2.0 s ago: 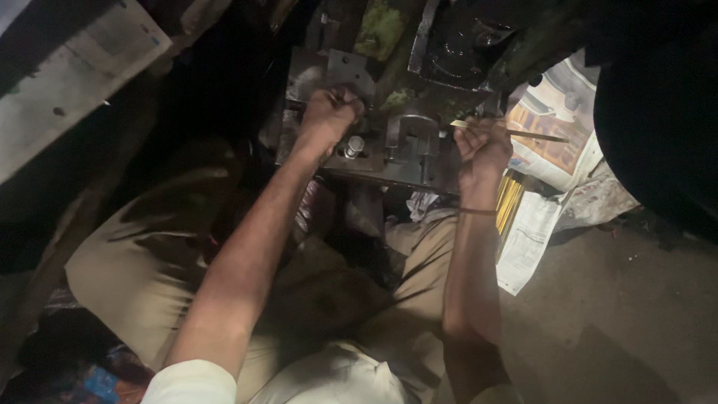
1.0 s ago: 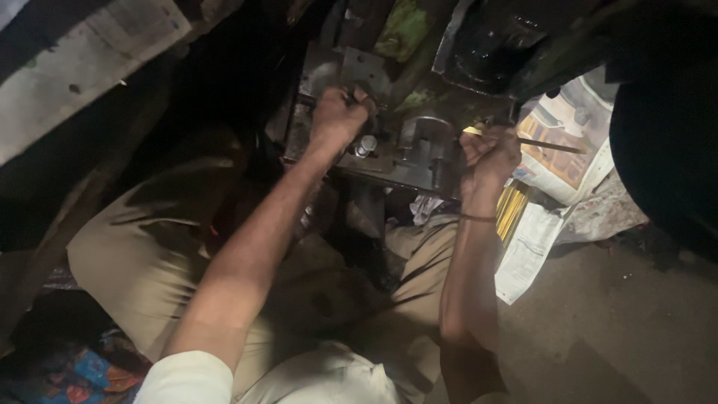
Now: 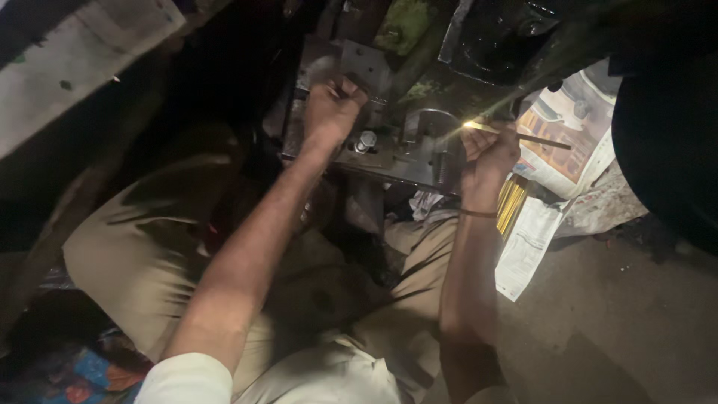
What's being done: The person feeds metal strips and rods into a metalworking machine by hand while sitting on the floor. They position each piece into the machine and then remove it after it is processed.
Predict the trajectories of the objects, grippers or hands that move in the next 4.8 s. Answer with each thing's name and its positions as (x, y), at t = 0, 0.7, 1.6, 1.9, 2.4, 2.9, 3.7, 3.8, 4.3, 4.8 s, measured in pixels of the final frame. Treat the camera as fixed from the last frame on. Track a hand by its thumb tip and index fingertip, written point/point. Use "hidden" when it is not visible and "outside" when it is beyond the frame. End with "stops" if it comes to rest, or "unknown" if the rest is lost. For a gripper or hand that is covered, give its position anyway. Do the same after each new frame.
left hand: (363, 92)/(354, 93) (366, 97)/(357, 102) (357, 91)/(350, 96) (366, 94)/(364, 102) (363, 93)/(360, 101) (352, 86)/(355, 101) (362, 89)/(361, 106) stops
right hand: (503, 125)/(497, 120) (513, 124)/(493, 121) (512, 125)/(491, 123) (510, 126)/(491, 124) (508, 123)/(488, 124) (514, 127)/(493, 126) (508, 126)/(487, 125) (507, 127)/(485, 126) (502, 130)/(482, 128) (495, 130)/(479, 129)

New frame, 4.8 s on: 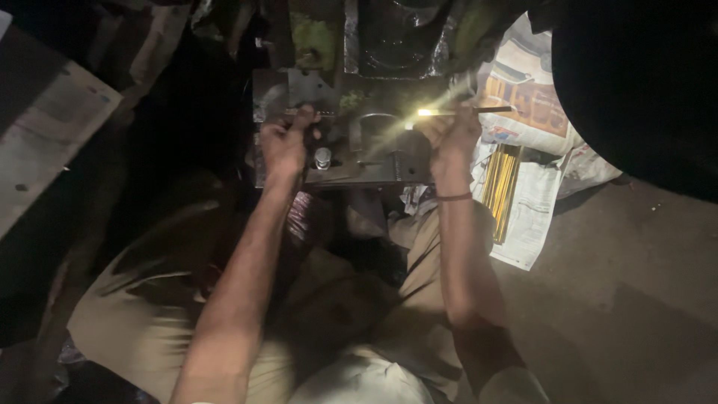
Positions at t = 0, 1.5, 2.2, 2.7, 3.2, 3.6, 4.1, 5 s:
left hand: (310, 108)/(316, 123) (316, 116)/(293, 124) (315, 284)/(298, 266) (300, 265)/(278, 242) (272, 125)/(243, 112) (297, 114)/(301, 120) (307, 110)/(313, 117) (316, 110)/(300, 120)
right hand: (466, 105)/(451, 108) (458, 104)/(445, 108) (462, 100)/(448, 100) (458, 102)/(444, 107) (460, 102)/(447, 107) (458, 103)/(443, 108) (449, 103)/(442, 104) (461, 105)/(449, 110)

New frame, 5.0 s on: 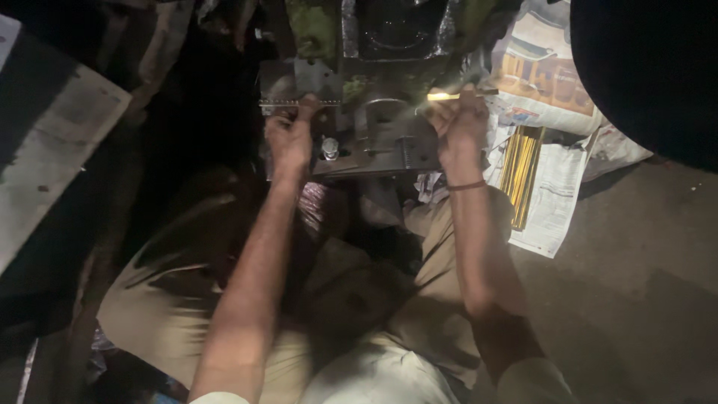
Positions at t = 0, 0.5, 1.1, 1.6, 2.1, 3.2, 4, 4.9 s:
long brass strip: (438, 97) (437, 96) (303, 102) (303, 101) (305, 99) (305, 102) stops
left hand: (317, 97)/(302, 108) (329, 98)/(332, 119) (320, 99)/(325, 112) (323, 95)/(308, 107) (333, 99)/(334, 122) (324, 97)/(326, 112) (325, 100)/(333, 110) (326, 98)/(317, 111)

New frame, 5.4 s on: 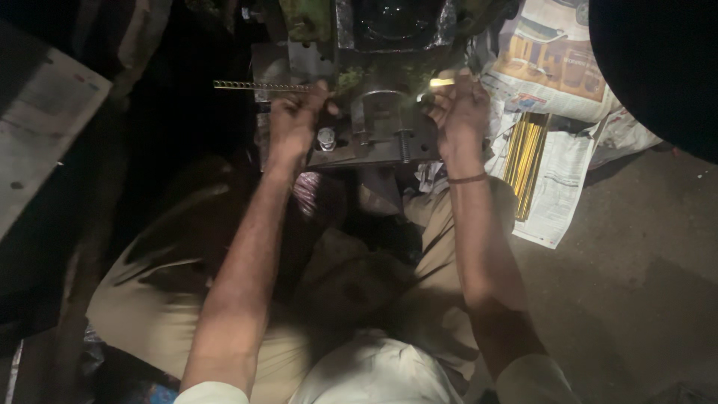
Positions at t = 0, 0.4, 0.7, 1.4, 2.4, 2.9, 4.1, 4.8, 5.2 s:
long brass strip: (294, 88) (289, 89) (289, 88) (289, 88) (284, 87) (279, 89) (270, 87) (265, 87) (260, 90)
right hand: (466, 71)/(449, 79) (469, 73)/(453, 78) (467, 71)/(449, 78) (466, 71)/(447, 78) (460, 69)/(451, 80) (452, 69)/(444, 90) (446, 74)/(443, 82) (442, 70)/(435, 84) (440, 73)/(437, 85)

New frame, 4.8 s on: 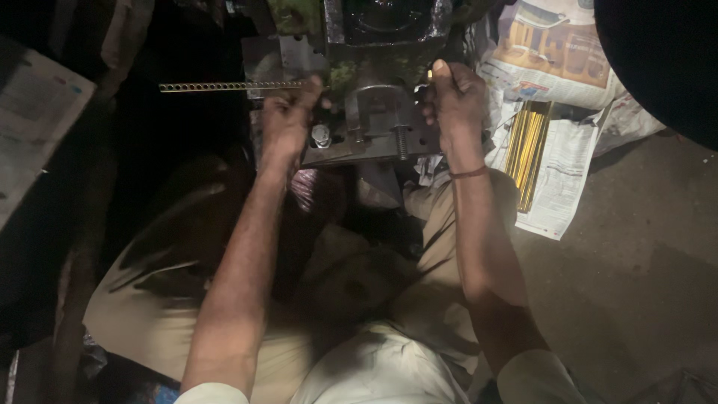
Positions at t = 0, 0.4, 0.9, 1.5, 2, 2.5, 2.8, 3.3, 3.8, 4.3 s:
long brass strip: (256, 85) (251, 89) (247, 87) (240, 93) (235, 93) stops
left hand: (317, 83)/(326, 98) (311, 81)/(318, 94) (306, 81)/(318, 94) (315, 85)/(320, 96) (310, 84)/(316, 101) (308, 83)/(320, 99) (310, 83)/(300, 101) (318, 85)/(325, 103) (317, 86)/(324, 99) (317, 89)/(309, 101)
right hand: (437, 62)/(430, 77) (435, 66)/(432, 78) (432, 66)/(435, 81) (428, 67)/(426, 79) (429, 70)/(424, 78) (426, 74)/(422, 80) (431, 76)/(424, 81) (427, 79)/(426, 86) (426, 79)/(420, 84) (425, 79)/(417, 84)

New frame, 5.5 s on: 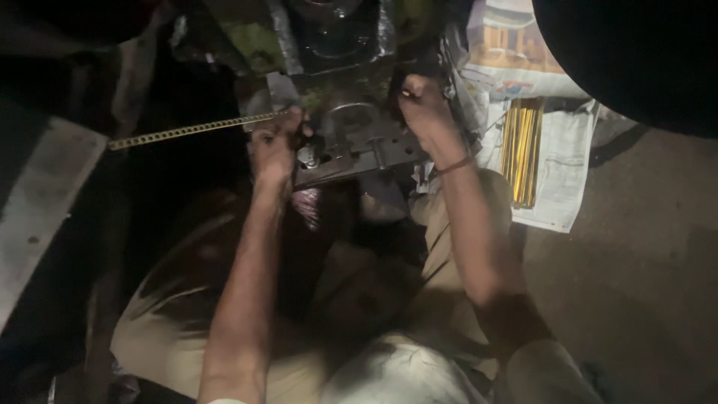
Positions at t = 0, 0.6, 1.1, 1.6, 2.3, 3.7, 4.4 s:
long brass strip: (211, 126) (236, 125) (231, 108) (143, 123) (166, 124) (201, 111) (159, 124)
left hand: (298, 109)/(303, 119) (325, 123)/(337, 124) (326, 105)/(335, 111) (253, 100)/(266, 104) (270, 107)/(272, 106) (268, 100)/(247, 101) (268, 100)/(248, 90)
right hand: (398, 95)/(397, 99) (432, 115)/(424, 99) (417, 77)/(413, 82) (362, 74)/(355, 77) (385, 94)/(392, 73) (512, 183)/(513, 184) (542, 181)/(538, 181)

